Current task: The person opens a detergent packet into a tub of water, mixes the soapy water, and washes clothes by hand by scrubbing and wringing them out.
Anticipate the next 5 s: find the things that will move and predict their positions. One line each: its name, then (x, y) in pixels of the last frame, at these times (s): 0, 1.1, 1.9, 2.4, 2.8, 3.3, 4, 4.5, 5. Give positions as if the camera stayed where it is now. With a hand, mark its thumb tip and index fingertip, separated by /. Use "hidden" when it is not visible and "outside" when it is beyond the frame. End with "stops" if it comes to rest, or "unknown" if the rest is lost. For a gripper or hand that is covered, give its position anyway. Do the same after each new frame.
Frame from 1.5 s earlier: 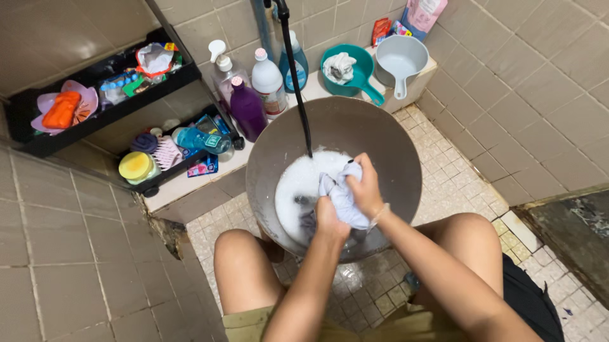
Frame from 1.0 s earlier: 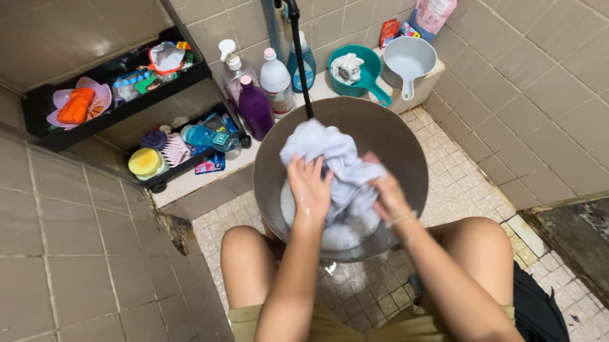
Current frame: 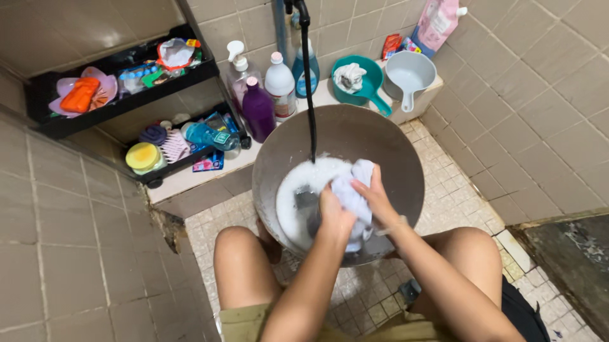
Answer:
pale lavender garment: (353, 196) (346, 204) (352, 195) (325, 208) (321, 212) (324, 207) (342, 216) (347, 224) (344, 198)
left hand: (337, 185)/(348, 176) (324, 189)/(334, 184) (287, 183)/(288, 185) (332, 193)/(335, 188) (338, 200)/(342, 198) (316, 201)/(327, 197) (323, 208)/(324, 206) (335, 205)/(339, 202) (322, 200)/(329, 198)
right hand: (352, 183)/(364, 167) (332, 200)/(341, 206) (421, 149)/(416, 148) (355, 170)/(358, 181) (339, 185)/(343, 189) (327, 223)/(324, 232) (350, 197)/(349, 193) (344, 187)/(349, 198) (326, 222)/(323, 221)

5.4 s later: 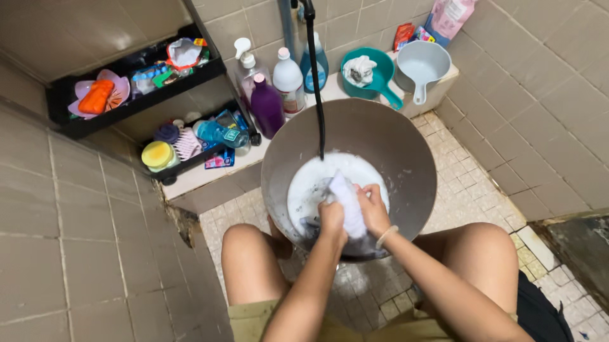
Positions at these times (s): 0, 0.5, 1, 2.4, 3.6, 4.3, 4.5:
pale lavender garment: (348, 207) (342, 208) (355, 211) (345, 208) (337, 197) (345, 191) (345, 187)
left hand: (342, 197)/(345, 189) (332, 189)/(341, 188) (344, 196)/(348, 184) (334, 192)/(341, 190) (331, 195)/(332, 186) (300, 180)/(309, 169) (304, 171)/(309, 161)
right hand: (356, 189)/(358, 191) (345, 191)/(338, 184) (358, 179)/(354, 189) (332, 228)/(330, 226) (346, 188)/(348, 185) (378, 162)/(385, 131) (362, 165)/(356, 158)

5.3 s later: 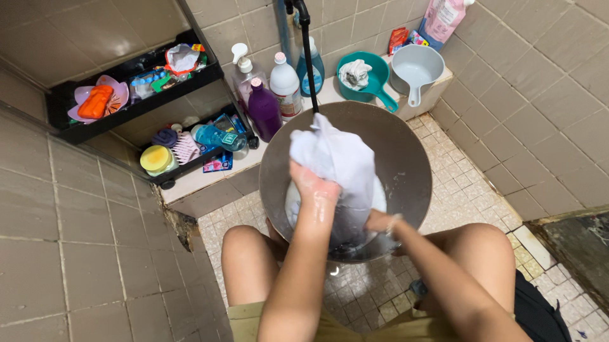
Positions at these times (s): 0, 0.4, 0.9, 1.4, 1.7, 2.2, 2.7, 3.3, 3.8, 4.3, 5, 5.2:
pale lavender garment: (341, 171) (312, 160) (334, 194) (354, 178) (360, 187) (361, 184) (359, 186) (365, 187) (368, 210) (377, 196) (356, 181) (357, 179)
left hand: (297, 142)/(316, 130) (260, 150)/(272, 134) (311, 183)/(325, 186) (313, 182)/(333, 177) (325, 181)/(348, 174) (330, 174)/(349, 176) (321, 175)/(340, 169) (356, 186)/(346, 177) (387, 234)/(387, 229) (386, 214)/(381, 204) (323, 173)/(325, 174) (334, 165)/(356, 163)
right hand: (362, 230)/(352, 219) (322, 201)/(318, 203) (340, 182)/(326, 173) (398, 142)/(367, 131) (390, 161)/(366, 160) (381, 153)/(354, 153) (386, 159)/(363, 157) (365, 163)/(350, 168) (344, 205)/(345, 203) (353, 193)/(352, 193) (385, 165)/(368, 163) (377, 161)/(360, 160)

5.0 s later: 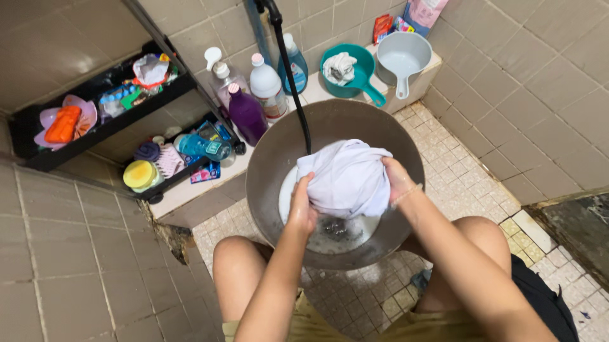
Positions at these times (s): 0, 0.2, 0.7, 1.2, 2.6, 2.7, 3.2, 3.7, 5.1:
pale lavender garment: (346, 178) (348, 176) (362, 155) (364, 27) (349, 62) stops
left hand: (310, 174)/(313, 174) (320, 166)/(344, 161) (328, 141)/(339, 134) (313, 143)/(311, 136) (299, 221)/(295, 223) (296, 220)/(290, 222) (295, 223)/(290, 225) (300, 225)/(297, 227) (296, 194)/(295, 198)
right hand: (375, 160)/(358, 159) (367, 156)/(349, 156) (388, 138)/(360, 145) (383, 22)/(390, 11) (341, 267)/(332, 251) (351, 251)/(344, 235) (327, 243)/(320, 230) (349, 227)/(352, 225) (360, 187)/(354, 176)

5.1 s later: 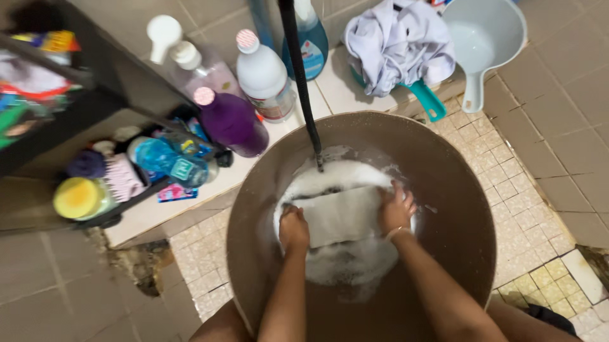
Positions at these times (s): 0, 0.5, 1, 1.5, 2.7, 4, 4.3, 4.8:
white rectangular cloth: (341, 217) hidden hidden hidden (375, 210) (371, 296) (387, 295) (365, 269)
left hand: (302, 213)/(301, 215) (328, 264)/(334, 248) (327, 236)/(326, 212) (325, 257)/(328, 245) (368, 216)/(380, 203) (413, 327)/(380, 256) (411, 307)/(384, 281) (368, 241)/(375, 229)
right hand: (383, 209)/(377, 194) (359, 268)/(355, 250) (359, 245)/(346, 215) (373, 231)/(371, 229) (349, 226)/(376, 188) (362, 245)/(366, 244) (390, 237)/(390, 240) outside/(387, 257)

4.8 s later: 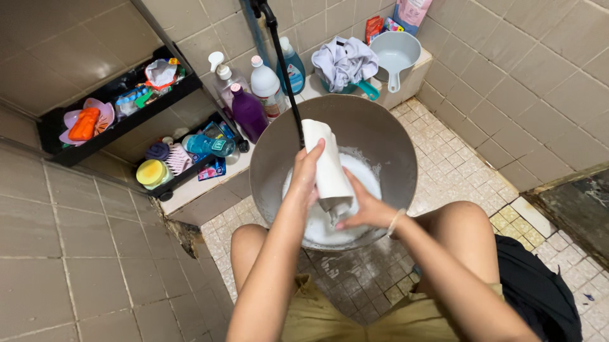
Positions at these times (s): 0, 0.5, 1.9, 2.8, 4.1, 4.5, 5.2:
white rectangular cloth: (326, 166) (342, 149) (336, 179) (347, 176) (342, 177) (338, 185) (336, 189)
left hand: (322, 143)/(329, 144) (347, 132)/(350, 138) (343, 163)/(341, 166) (351, 180)/(345, 166) (342, 176)/(321, 158) (353, 193)/(336, 163) (351, 198)/(346, 179)
right hand: (337, 226)/(343, 167) (348, 179)/(377, 137) (349, 181)/(352, 165) (353, 153)/(359, 146) (334, 163)/(339, 157) (329, 168)/(333, 156) (341, 133)/(324, 143)

